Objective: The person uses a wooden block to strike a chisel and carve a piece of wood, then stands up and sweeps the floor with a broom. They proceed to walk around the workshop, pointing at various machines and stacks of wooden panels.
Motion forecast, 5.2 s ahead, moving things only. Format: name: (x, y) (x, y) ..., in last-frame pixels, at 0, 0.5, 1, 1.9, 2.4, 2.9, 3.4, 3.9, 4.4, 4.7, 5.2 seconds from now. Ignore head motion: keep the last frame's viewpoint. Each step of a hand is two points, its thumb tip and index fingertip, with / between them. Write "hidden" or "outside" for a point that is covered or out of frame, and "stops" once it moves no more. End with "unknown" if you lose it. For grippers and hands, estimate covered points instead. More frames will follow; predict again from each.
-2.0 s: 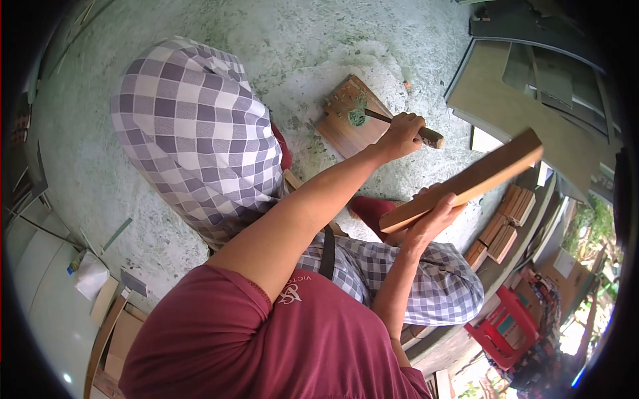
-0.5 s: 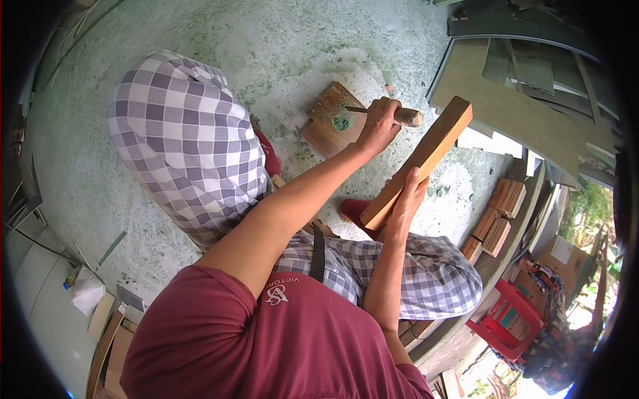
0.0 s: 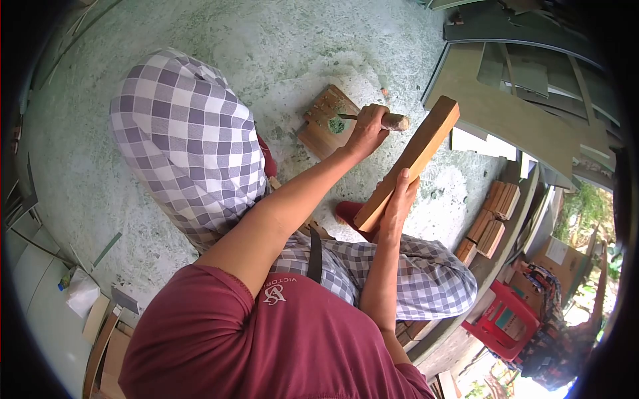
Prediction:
long wooden block: (408, 164) (407, 163) (424, 163) (436, 159) (425, 160) (404, 156) (417, 166) (414, 166) (412, 164) (410, 161) (421, 160)
right hand: (407, 171)/(406, 172) (404, 169)/(403, 172) (414, 174)/(419, 174) (418, 171)/(429, 169) (402, 168)/(416, 168) (399, 163)/(403, 164) (421, 170)/(412, 174) (418, 169)/(409, 173) (416, 169)/(408, 172) (413, 166)/(407, 170) (415, 170)/(415, 170)

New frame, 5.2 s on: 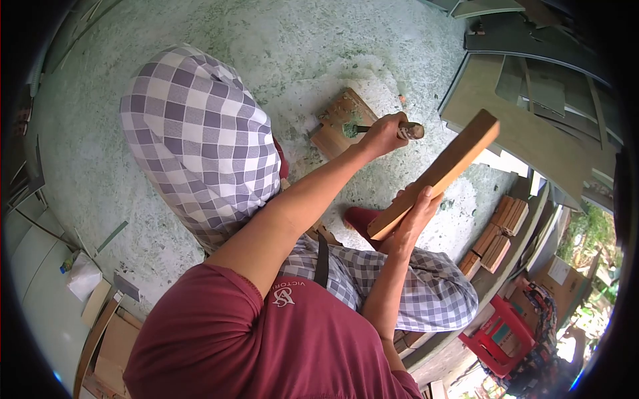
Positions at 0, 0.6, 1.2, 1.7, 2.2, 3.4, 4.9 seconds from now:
wooden-handled chisel: (389, 130) (388, 133) (388, 134) (390, 130) (391, 129) (384, 130) (360, 104)
long wooden block: (435, 176) (416, 171) (425, 174) (426, 176) (423, 174) (411, 165) (435, 148)
left hand: (406, 135)/(403, 125) (408, 144)/(405, 134) (405, 142)/(402, 133) (404, 136)/(403, 126) (407, 135)/(406, 125) (406, 135)/(402, 128) (377, 103)/(364, 92)
right hand: (429, 186)/(428, 184) (408, 181)/(419, 178) (417, 183)/(422, 181) (421, 185)/(421, 183) (418, 183)/(420, 181) (397, 176)/(412, 174) (419, 169)/(453, 141)

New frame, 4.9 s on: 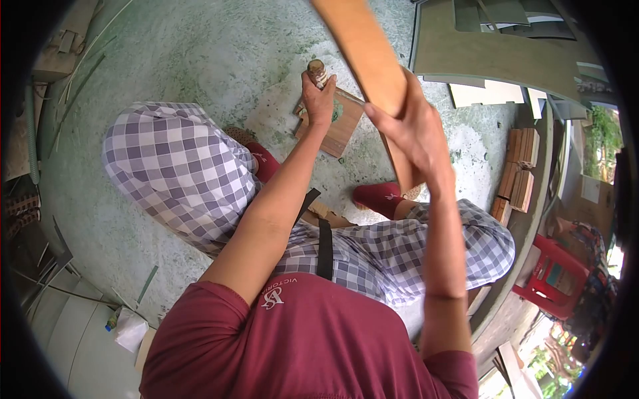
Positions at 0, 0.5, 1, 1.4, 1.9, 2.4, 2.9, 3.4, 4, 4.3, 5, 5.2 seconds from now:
wooden-handled chisel: (318, 85) (313, 92) (325, 92) (350, 136) (349, 122) (310, 96) (300, 101) (295, 103) (290, 105) (304, 90) (309, 102) (307, 94)
long wooden block: (379, 85) (345, 92) (422, 112) (420, 110) (398, 115) (397, 114) (365, 72) (289, 92) (396, 99) (418, 119) (423, 122) (419, 125)
left hand: (334, 78)/(318, 73) (329, 78)/(314, 74) (337, 94)/(323, 82) (357, 145)/(358, 130) (358, 135)/(353, 117) (330, 91)/(317, 87) (312, 93)/(295, 88) (307, 95)/(297, 90) (286, 95)/(278, 100) (309, 81)/(297, 80) (313, 92)/(297, 91) (299, 82)/(288, 85)
right hand: (367, 109)/(400, 74) (346, 115)/(365, 81) (417, 121)/(426, 118) (406, 131)/(434, 114) (374, 158)/(407, 131) (382, 140)/(408, 124) (357, 100)/(380, 66) (321, 114)/(317, 73) (391, 123)/(412, 103) (414, 127)/(430, 120) (418, 127)/(431, 124) (415, 129)/(427, 126)

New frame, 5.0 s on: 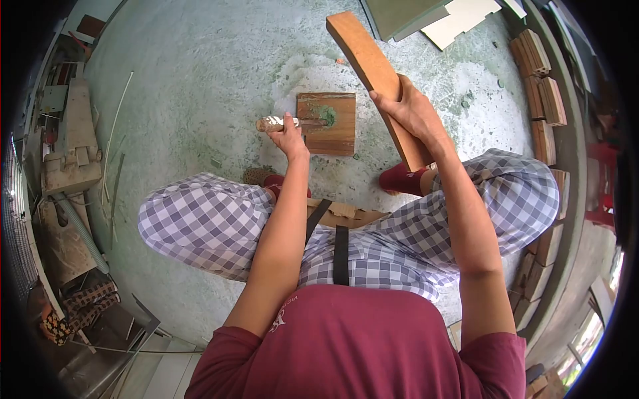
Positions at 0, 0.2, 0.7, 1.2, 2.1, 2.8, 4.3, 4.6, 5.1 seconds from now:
wooden-handled chisel: (290, 123) (287, 116) (290, 120) (289, 118) (287, 116) (299, 126) (387, 77) stops
long wooden block: (383, 88) (381, 93) (371, 97) (305, 102) (355, 124) (346, 125) (404, 77) stops
left hand: (286, 114)/(276, 119) (272, 111)/(269, 116) (291, 111)/(280, 114) (288, 111)/(275, 111) (280, 104)/(272, 108) (299, 112)/(287, 124) outside (182, 3)/(172, 19) (241, 94)/(239, 102)
right hand: (374, 96)/(398, 84) (372, 100)/(395, 88) (363, 110)/(386, 90) (324, 108)/(312, 80) (345, 123)/(361, 127) (343, 131)/(357, 128) unknown

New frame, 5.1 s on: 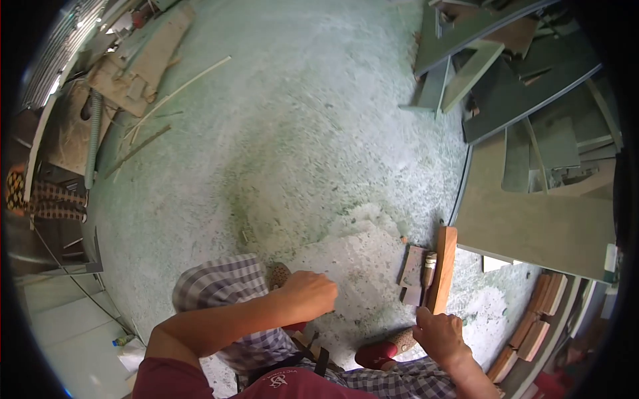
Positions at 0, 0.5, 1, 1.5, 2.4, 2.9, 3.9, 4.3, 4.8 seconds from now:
left hand: (324, 302)/(317, 302) (346, 290)/(335, 293) (340, 355)/(337, 356) (343, 323)/(345, 311) (63, 334)/(80, 325) (45, 320)/(60, 305) unknown
right hand: (417, 328)/(425, 325) (383, 317)/(390, 316) (340, 362)/(342, 365) (372, 314)/(380, 314) unknown

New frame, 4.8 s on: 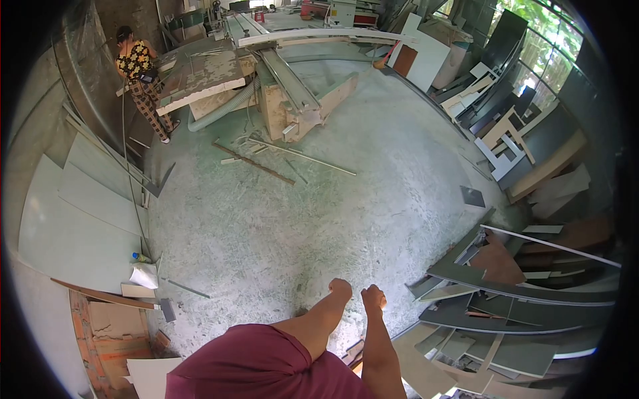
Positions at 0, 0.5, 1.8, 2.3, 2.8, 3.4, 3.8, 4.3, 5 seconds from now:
left hand: (341, 294)/(340, 293) (350, 248)/(350, 248) (418, 132)/(417, 134) (417, 111)/(416, 112) (434, 72)/(434, 73) (441, 67)/(440, 68) (439, 61)/(438, 61) (433, 46)/(432, 46) (434, 43)/(433, 43)
right hand: (365, 290)/(370, 291) (375, 246)/(378, 247) (441, 137)/(441, 139) (438, 111)/(438, 113) (444, 72)/(445, 74) (453, 72)/(453, 73) (447, 66)/(447, 67) (440, 52)/(440, 53) (436, 45)/(436, 45)

